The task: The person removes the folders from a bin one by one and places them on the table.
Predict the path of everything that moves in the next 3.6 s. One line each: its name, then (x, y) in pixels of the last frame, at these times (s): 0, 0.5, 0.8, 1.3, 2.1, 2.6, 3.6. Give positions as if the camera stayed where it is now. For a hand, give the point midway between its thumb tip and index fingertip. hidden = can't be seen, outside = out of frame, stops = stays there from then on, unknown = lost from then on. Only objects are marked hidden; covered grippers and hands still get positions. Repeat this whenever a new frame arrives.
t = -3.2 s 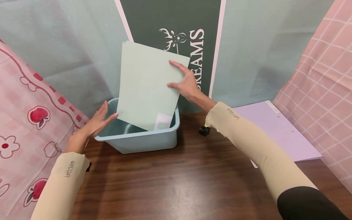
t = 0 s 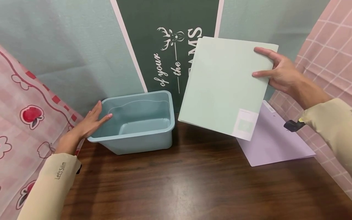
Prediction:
mint green folder: (228, 87) (227, 98) (223, 107) (217, 119) (211, 131) (209, 133) hidden
right hand: (259, 62) (253, 71) (247, 80) (235, 92) (225, 106) (221, 111) unknown

